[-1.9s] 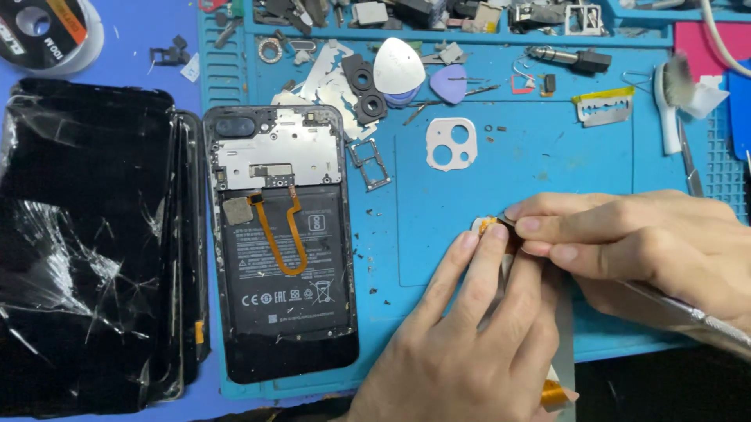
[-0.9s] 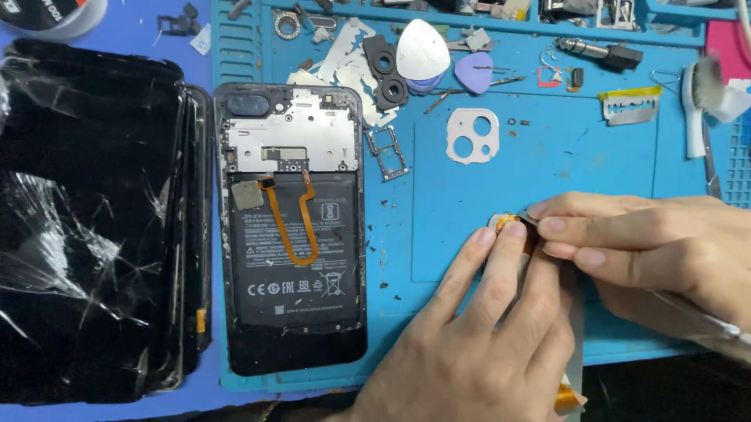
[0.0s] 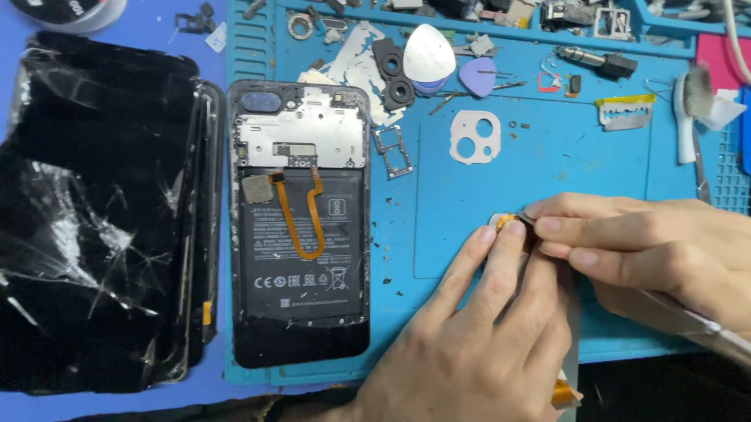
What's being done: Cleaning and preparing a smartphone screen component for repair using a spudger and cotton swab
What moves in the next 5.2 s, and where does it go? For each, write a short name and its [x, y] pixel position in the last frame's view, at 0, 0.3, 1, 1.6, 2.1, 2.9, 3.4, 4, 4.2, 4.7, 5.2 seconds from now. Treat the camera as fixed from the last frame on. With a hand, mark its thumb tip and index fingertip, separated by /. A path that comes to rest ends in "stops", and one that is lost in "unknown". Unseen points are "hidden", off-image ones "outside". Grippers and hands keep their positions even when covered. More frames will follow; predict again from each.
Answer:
cracked phone screen with silver back and orange flex cable: [532, 322] [536, 323] [547, 316] [577, 321] [585, 355] [536, 330] [533, 329] [534, 335] [534, 335] [536, 339] [540, 346]
metal spudger: [678, 308] [683, 314] [721, 247] [746, 245] outside [716, 310] [713, 312] [693, 308] stops
left hand: [558, 334]/[563, 273] [559, 336]/[562, 276] [576, 298]/[565, 286] [676, 416]/[609, 261] [600, 351]/[619, 305] [591, 307]/[578, 295] [583, 304]/[569, 292] [569, 318]/[571, 291] [570, 318]/[569, 288] [572, 308]/[572, 290] [597, 368]/[575, 295]
right hand: [600, 279]/[551, 231] [596, 276]/[545, 234] [649, 236]/[637, 240] [655, 221]/[648, 235] [655, 248]/[694, 253] [659, 288]/[608, 263] [650, 289]/[603, 259] [628, 297]/[596, 262] [638, 289]/[593, 257] [632, 288]/[596, 261] [598, 310]/[602, 279]

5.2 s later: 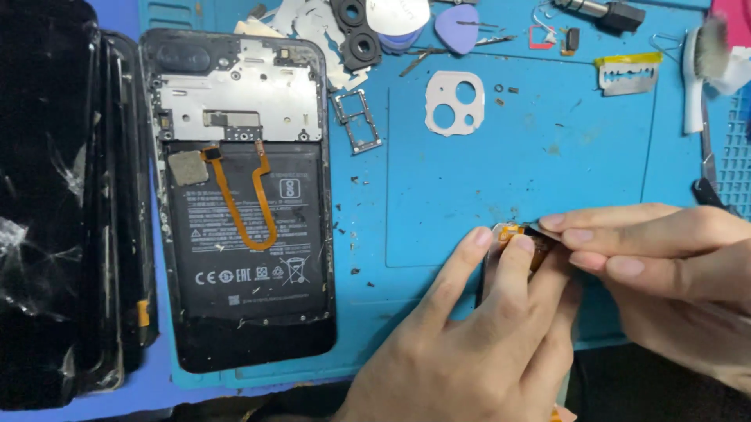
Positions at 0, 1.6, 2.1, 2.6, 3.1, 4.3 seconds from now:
cracked phone screen with silver back and orange flex cable: [524, 342] [532, 340] [580, 346] [681, 421] outside outside
metal spudger: [692, 302] [739, 250] [736, 232] outside stops
small white cleaning brush: [697, 76] [697, 76] [697, 76] [697, 76] [697, 76] outside
left hand: [588, 372]/[565, 284] [596, 386]/[579, 293] [637, 387]/[608, 289] outside/[671, 320] unknown
right hand: [589, 296]/[595, 264] [718, 301]/[699, 236] [690, 278]/[680, 249] outside outside outside

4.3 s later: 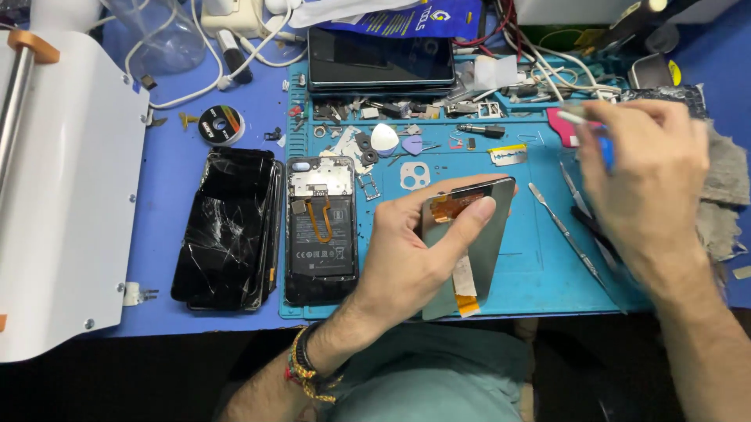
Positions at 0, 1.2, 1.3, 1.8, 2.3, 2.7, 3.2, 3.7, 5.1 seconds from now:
cracked phone screen with silver back and orange flex cable: [467, 249] [522, 264] [519, 253] [525, 254] [522, 257] [513, 247] [512, 257] [510, 247] [486, 229]
small white cleaning brush: [583, 123] [562, 224] [559, 217] [595, 199] [590, 213] [592, 197] [551, 224] [578, 201] [625, 201]
left hand: [488, 206]/[500, 184] [541, 242]/[563, 196] [541, 237]/[561, 194] [547, 244]/[570, 210] [537, 244]/[564, 213] [534, 236]/[562, 206] [534, 231]/[553, 204] [542, 235]/[560, 202] [494, 205]/[480, 158]
right hand: [578, 127]/[586, 112] [569, 209]/[558, 208] [579, 198]/[568, 196] [602, 197]/[593, 198] [583, 203]/[576, 212] [586, 195]/[580, 202] [582, 184]/[568, 194] [597, 188]/[584, 193] [715, 333]/[715, 361]

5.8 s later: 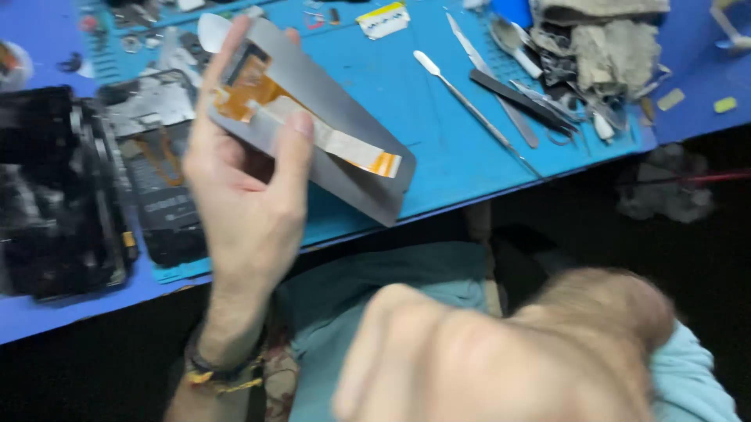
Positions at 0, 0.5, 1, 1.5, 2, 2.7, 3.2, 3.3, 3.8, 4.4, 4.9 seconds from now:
cracked phone screen with silver back and orange flex cable: [313, 123] [305, 131] [298, 135] [379, 131] [389, 63] [403, 51] [401, 125] [394, 117] [360, 143] [380, 162] [396, 140]
left hand: [309, 111]/[249, 29] [297, 117]/[235, 30] [267, 125]/[191, 9] [316, 165]/[216, 10] [284, 132]/[279, 79] [297, 139]/[271, 74] [385, 182]/[383, 128] [383, 174]/[369, 121] [326, 168]/[263, 83] [305, 138]/[310, 87] [279, 113]/[303, 97]
right hand: [465, 374]/[511, 350] [508, 394]/[582, 368] [379, 218]/[394, 91] [454, 155]/[400, 129] [498, 57]/[493, 5] [521, 35]/outside outside [449, 2]/outside [432, 145]/[416, 107] [456, 199]/[446, 151] [470, 157]/[463, 118]

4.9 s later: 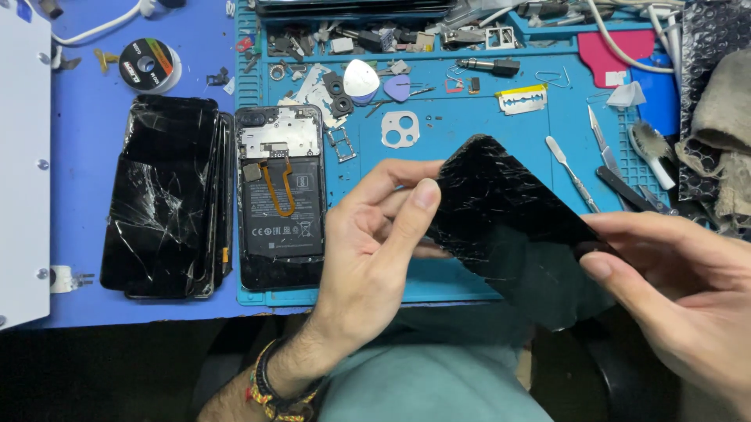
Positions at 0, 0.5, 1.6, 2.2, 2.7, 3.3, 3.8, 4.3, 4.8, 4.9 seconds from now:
cracked phone screen with silver back and orange flex cable: [526, 232] [552, 204] [532, 224] [514, 231] [510, 226] [548, 264] [516, 253] [477, 248] [467, 237] [458, 243]
left hand: [432, 191]/[447, 172] [441, 211]/[443, 165] [505, 292]/[506, 228] [539, 282]/[566, 165] [537, 275]/[555, 155] [572, 292]/[657, 235] [507, 309]/[604, 215] [489, 303]/[541, 206] [507, 301]/[501, 265] [492, 303]/[501, 282]
right hand: [589, 260]/[589, 218] [664, 174]/[667, 128] [661, 236]/[692, 185] [671, 421]/[587, 411] outside [678, 255]/outside [552, 278]/[561, 201] [620, 217]/[647, 192] [613, 233]/[629, 213] [615, 230]/[631, 212]

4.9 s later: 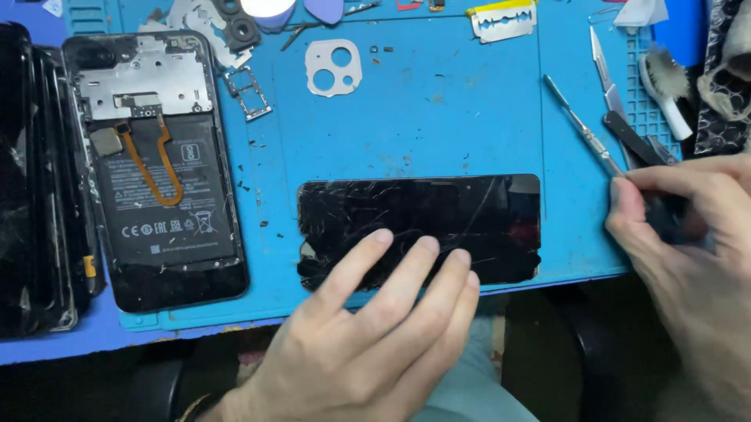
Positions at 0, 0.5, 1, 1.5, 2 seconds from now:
cracked phone screen with silver back and orange flex cable: [419, 232] [412, 228] [407, 224] [402, 221] [411, 224]
metal spudger: [597, 147] [655, 191] [579, 178] [576, 198] [586, 199]
left hand: [469, 320]/[481, 284] [474, 280]/[491, 231] [486, 278]/[504, 238] [474, 279]/[495, 233] [486, 279]/[504, 233]
right hand: [616, 193]/[636, 170] [668, 183]/[626, 175] [545, 163]/[576, 169] [543, 162]/[557, 192] [536, 158]/[540, 202]

